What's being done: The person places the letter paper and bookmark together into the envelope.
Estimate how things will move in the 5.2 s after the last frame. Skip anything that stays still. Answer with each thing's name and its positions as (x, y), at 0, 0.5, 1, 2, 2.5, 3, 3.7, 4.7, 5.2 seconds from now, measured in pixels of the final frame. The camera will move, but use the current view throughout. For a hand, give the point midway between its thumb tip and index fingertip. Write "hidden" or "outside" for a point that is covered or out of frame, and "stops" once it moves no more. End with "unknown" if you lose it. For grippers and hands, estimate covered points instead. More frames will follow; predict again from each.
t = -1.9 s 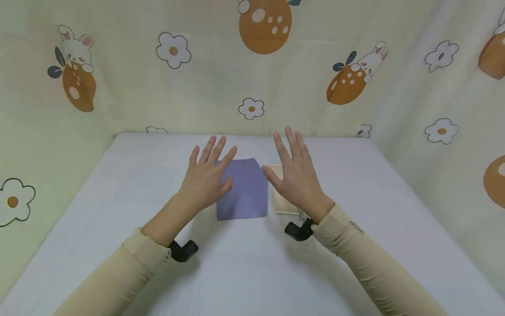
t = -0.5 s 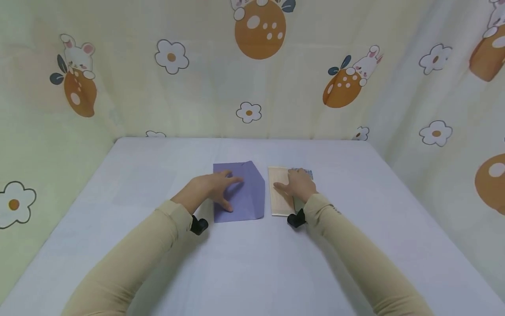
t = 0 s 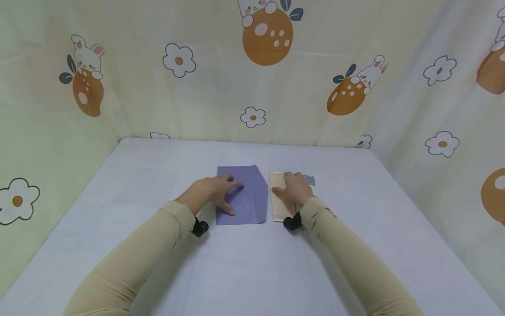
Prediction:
folded cream letter paper: (282, 197) (280, 197) (284, 195) (286, 188) (289, 186) (289, 186) (293, 172) (301, 154) (297, 154)
left hand: (248, 197) (250, 197) (251, 199) (252, 197) (255, 194) (255, 196) (255, 197) (258, 202) (257, 204)
right hand: (287, 182) (286, 178) (293, 173) (297, 172) (300, 168) (299, 169) (311, 163) (313, 155) (311, 154)

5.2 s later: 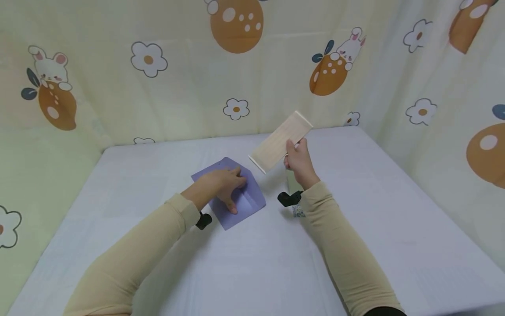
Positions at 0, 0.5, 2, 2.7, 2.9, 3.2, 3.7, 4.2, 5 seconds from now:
folded cream letter paper: (281, 141) (277, 149) (264, 180) (259, 175) (256, 175) (252, 178) (249, 183) (249, 185) (248, 187)
right hand: (297, 140) (293, 144) (272, 169) (275, 166) (272, 167) (266, 169) (264, 176) (262, 181) (260, 187)

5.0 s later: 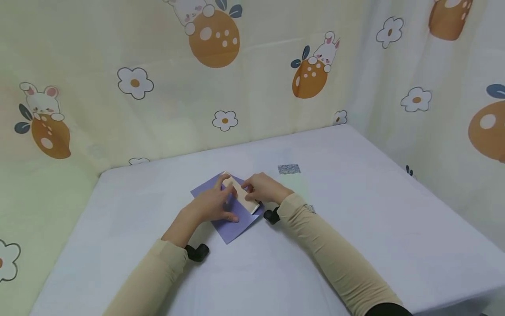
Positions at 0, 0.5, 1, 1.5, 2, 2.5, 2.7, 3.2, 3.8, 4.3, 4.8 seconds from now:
folded cream letter paper: (241, 193) (235, 192) (233, 184) (234, 190) (233, 192) (234, 194) (236, 198) (236, 205) (236, 206) (239, 207) (241, 207)
right hand: (252, 192) (249, 190) (250, 181) (245, 188) (243, 191) (245, 195) (245, 197) (243, 200) (294, 166) (299, 178) (299, 179)

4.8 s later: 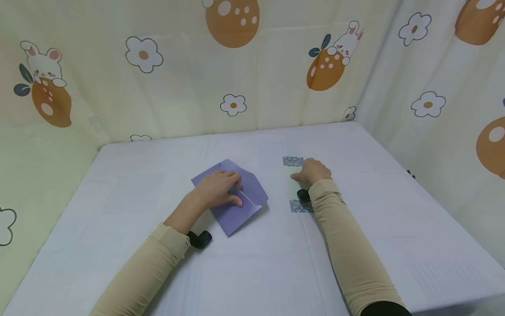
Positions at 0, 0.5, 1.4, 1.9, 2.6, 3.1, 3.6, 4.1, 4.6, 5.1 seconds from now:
purple envelope: (229, 196) (229, 197) (230, 197) (231, 195) (233, 191) (235, 191) (235, 192) (235, 192) (234, 190) (232, 184)
pale green bookmark with patterned ends: (297, 183) (297, 184) (293, 166) (274, 146) (263, 149) (264, 153) (261, 155) (257, 163) (256, 158) (251, 164)
right hand: (306, 174) (304, 175) (300, 149) (291, 133) (279, 137) (281, 140) (277, 143) (272, 151) (272, 147) (265, 152)

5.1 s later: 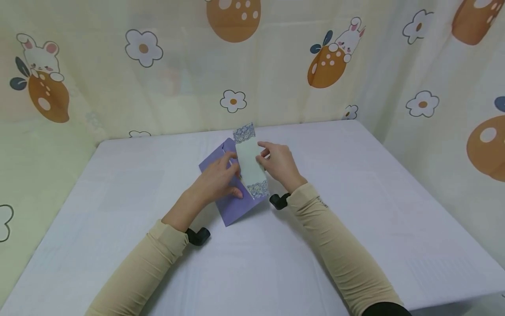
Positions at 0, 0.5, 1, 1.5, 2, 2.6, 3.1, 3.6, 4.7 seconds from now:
pale green bookmark with patterned ends: (251, 162) (250, 166) (249, 170) (251, 174) (247, 173) (246, 177) (244, 179) (246, 178) (243, 172)
right hand: (266, 150) (262, 155) (262, 161) (259, 164) (260, 170) (260, 175) (258, 176) (258, 174) (256, 168)

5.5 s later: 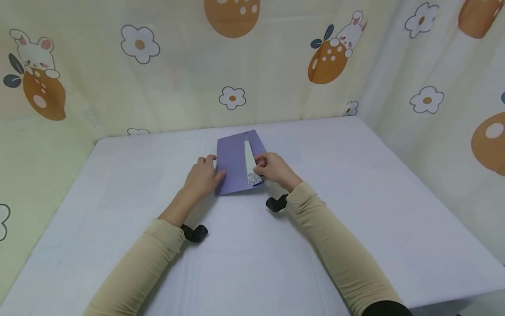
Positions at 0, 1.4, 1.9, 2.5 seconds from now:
left hand: (230, 165) (232, 178) (235, 181) (237, 182)

